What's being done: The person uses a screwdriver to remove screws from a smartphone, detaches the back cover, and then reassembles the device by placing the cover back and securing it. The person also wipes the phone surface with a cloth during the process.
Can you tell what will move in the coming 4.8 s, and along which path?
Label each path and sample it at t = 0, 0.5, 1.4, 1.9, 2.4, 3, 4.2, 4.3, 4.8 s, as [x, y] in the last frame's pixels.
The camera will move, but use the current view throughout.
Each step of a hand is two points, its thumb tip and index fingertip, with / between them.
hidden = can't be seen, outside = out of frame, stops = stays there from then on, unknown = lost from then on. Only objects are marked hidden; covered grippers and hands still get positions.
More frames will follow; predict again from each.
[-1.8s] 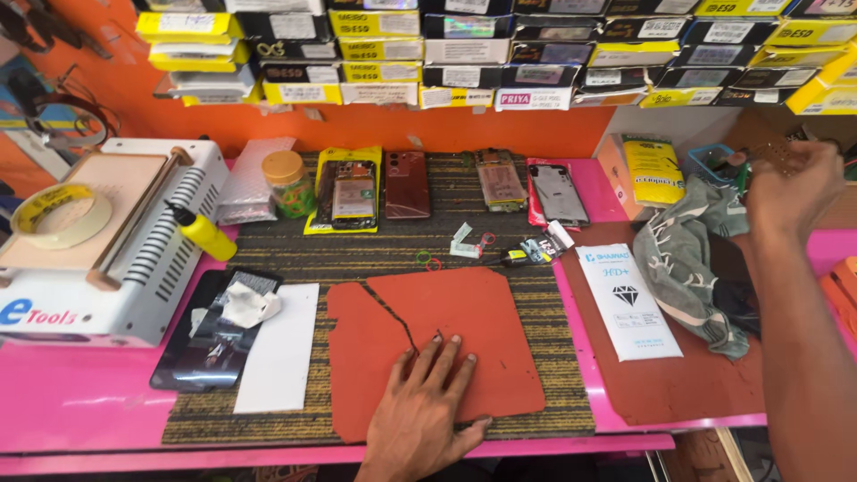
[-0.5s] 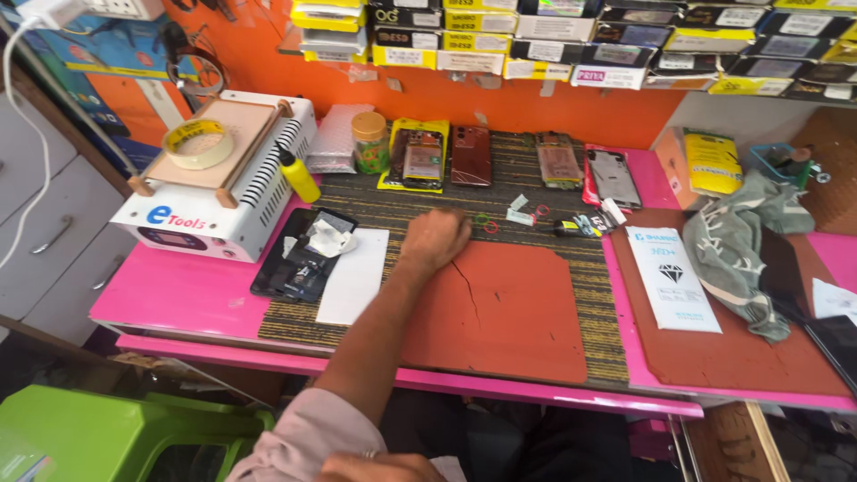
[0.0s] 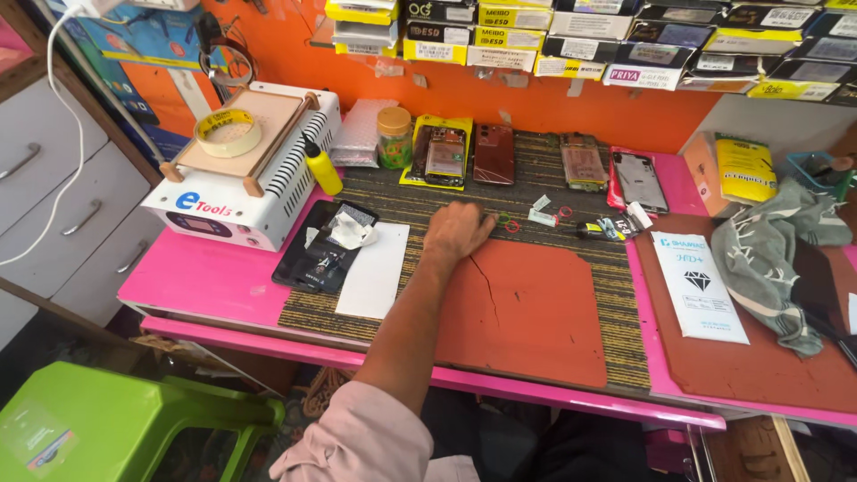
black phone screen with white sticker: [304, 244] [304, 244] [304, 244] [304, 244] [324, 242] [361, 227] [524, 298] stops
black screen protector with crumpled white tissue: [336, 246] [336, 246] [336, 246] [392, 246] [404, 253] stops
left hand: [498, 218]/[477, 225] [498, 227]/[478, 228] [413, 249]/[403, 222] [385, 262]/[382, 254] [354, 262]/[316, 234] [338, 241]/[353, 238] [515, 300]/[511, 290] [516, 301]/[511, 289] [511, 299]/[507, 284]
right hand: [510, 414]/[515, 381] [411, 457]/[404, 394] [495, 448]/[512, 359] [535, 349]/[554, 298] [578, 294]/[588, 272] [583, 294]/[591, 272] [572, 301]/[575, 285] stops

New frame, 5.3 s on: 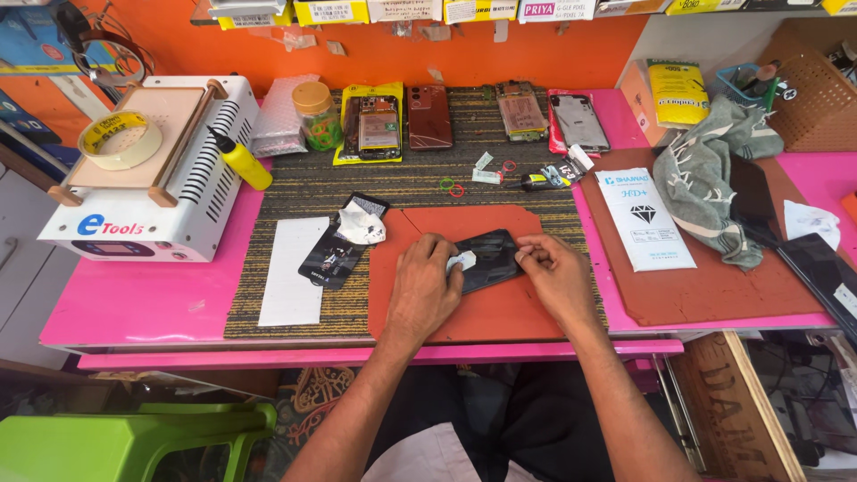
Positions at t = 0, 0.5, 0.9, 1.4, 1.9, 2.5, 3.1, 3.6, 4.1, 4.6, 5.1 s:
left hand: [458, 266]/[453, 254] [457, 264]/[453, 252] [459, 266]/[454, 256] [459, 264]/[455, 254] [457, 262]/[453, 254] [451, 194]/[448, 193] [448, 194]/[445, 191] [455, 188]/[449, 189] [406, 147]/[356, 119] [503, 126]/[476, 102] [546, 128]/[500, 106]
right hand: [519, 256]/[519, 242] [520, 252]/[519, 240] [519, 254]/[518, 243] [518, 254]/[518, 241] [518, 251]/[518, 242] [497, 195]/[508, 202] [498, 196]/[508, 203] [499, 197]/[509, 203] [501, 195]/[510, 201] [499, 193]/[509, 199] [495, 202]/[509, 201]

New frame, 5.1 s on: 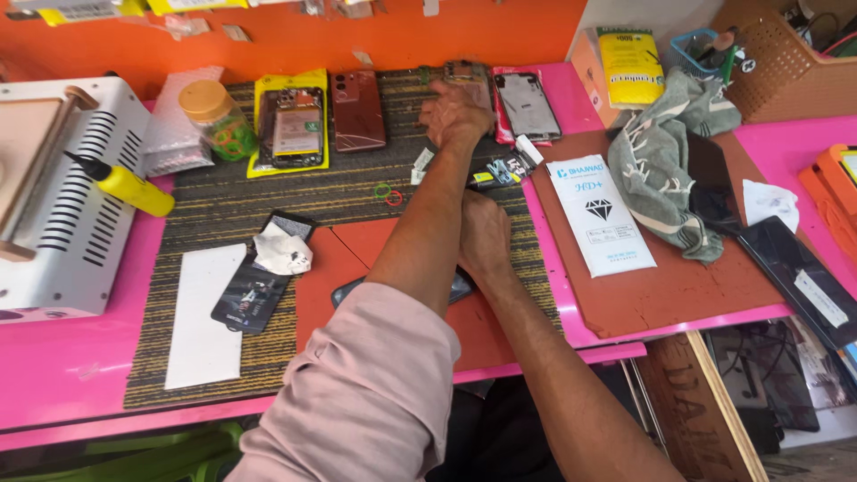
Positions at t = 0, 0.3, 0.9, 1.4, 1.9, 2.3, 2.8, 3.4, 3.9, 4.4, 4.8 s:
black phone screen with white sticker: [404, 291] [404, 291] [404, 291] [374, 305] [200, 281] [183, 295] stops
opened smartphone with exposed battery: [470, 88] [464, 102] [442, 201] [439, 212] [433, 254] [429, 270] stops
left hand: [492, 117]/[439, 94] [451, 106]/[449, 114] [453, 268]/[430, 241] [387, 335]/[352, 287] [237, 286]/[182, 265] [375, 305]/[355, 228] [402, 318]/[382, 243] [390, 307]/[387, 245] [387, 280]/[390, 265] [392, 280]/[392, 269] [392, 275]/[393, 260]
right hand: [436, 213]/[453, 211] [444, 208]/[453, 211] [476, 189]/[470, 180] [469, 195]/[460, 189] [454, 227]/[444, 222] [447, 238]/[436, 232] [472, 203]/[463, 200] stops

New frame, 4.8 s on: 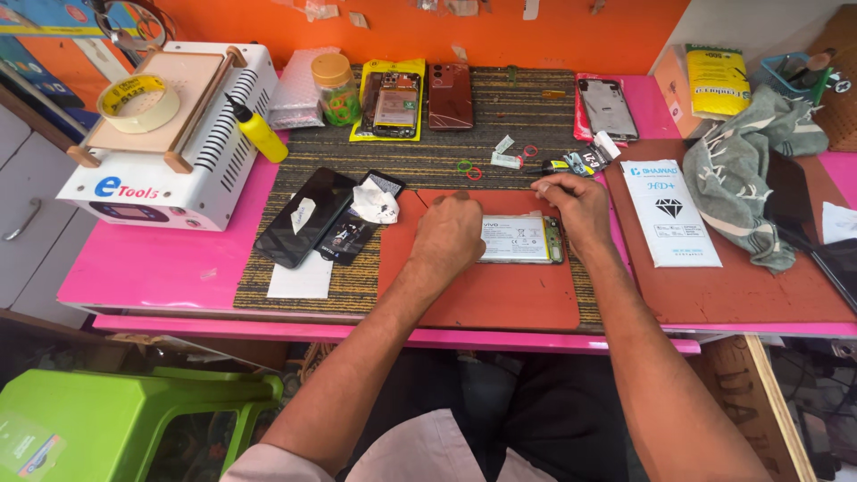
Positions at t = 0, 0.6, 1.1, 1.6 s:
left hand: [467, 237]/[468, 225] [545, 226]/[547, 211] stops

